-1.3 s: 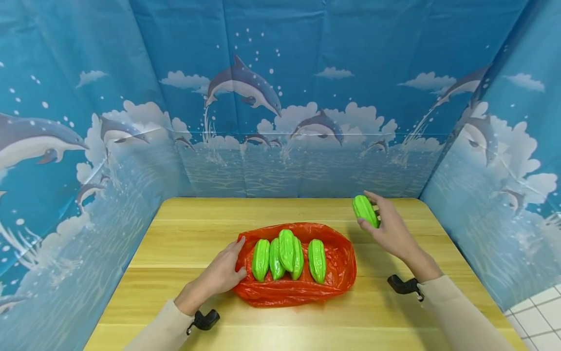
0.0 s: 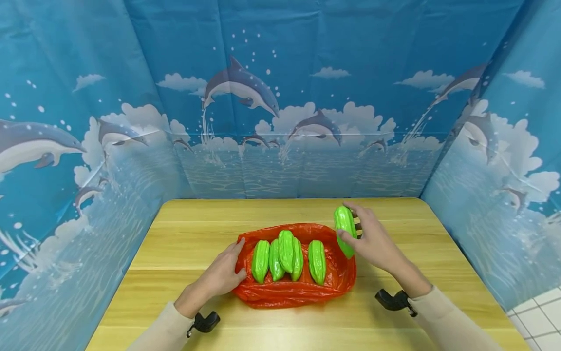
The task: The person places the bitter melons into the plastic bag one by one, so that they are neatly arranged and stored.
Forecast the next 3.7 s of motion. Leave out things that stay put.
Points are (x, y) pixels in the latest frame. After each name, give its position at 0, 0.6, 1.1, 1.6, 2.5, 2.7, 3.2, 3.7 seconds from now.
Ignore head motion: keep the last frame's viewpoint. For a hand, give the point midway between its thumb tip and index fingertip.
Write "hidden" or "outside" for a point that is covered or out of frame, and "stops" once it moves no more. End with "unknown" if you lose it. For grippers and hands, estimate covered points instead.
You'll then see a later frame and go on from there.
green bitter melon: (345, 231) (332, 238) (326, 242) (317, 244) (312, 248) (311, 249) (307, 255) (306, 255)
right hand: (349, 216) (335, 224) (328, 228) (322, 231) (315, 237) stops

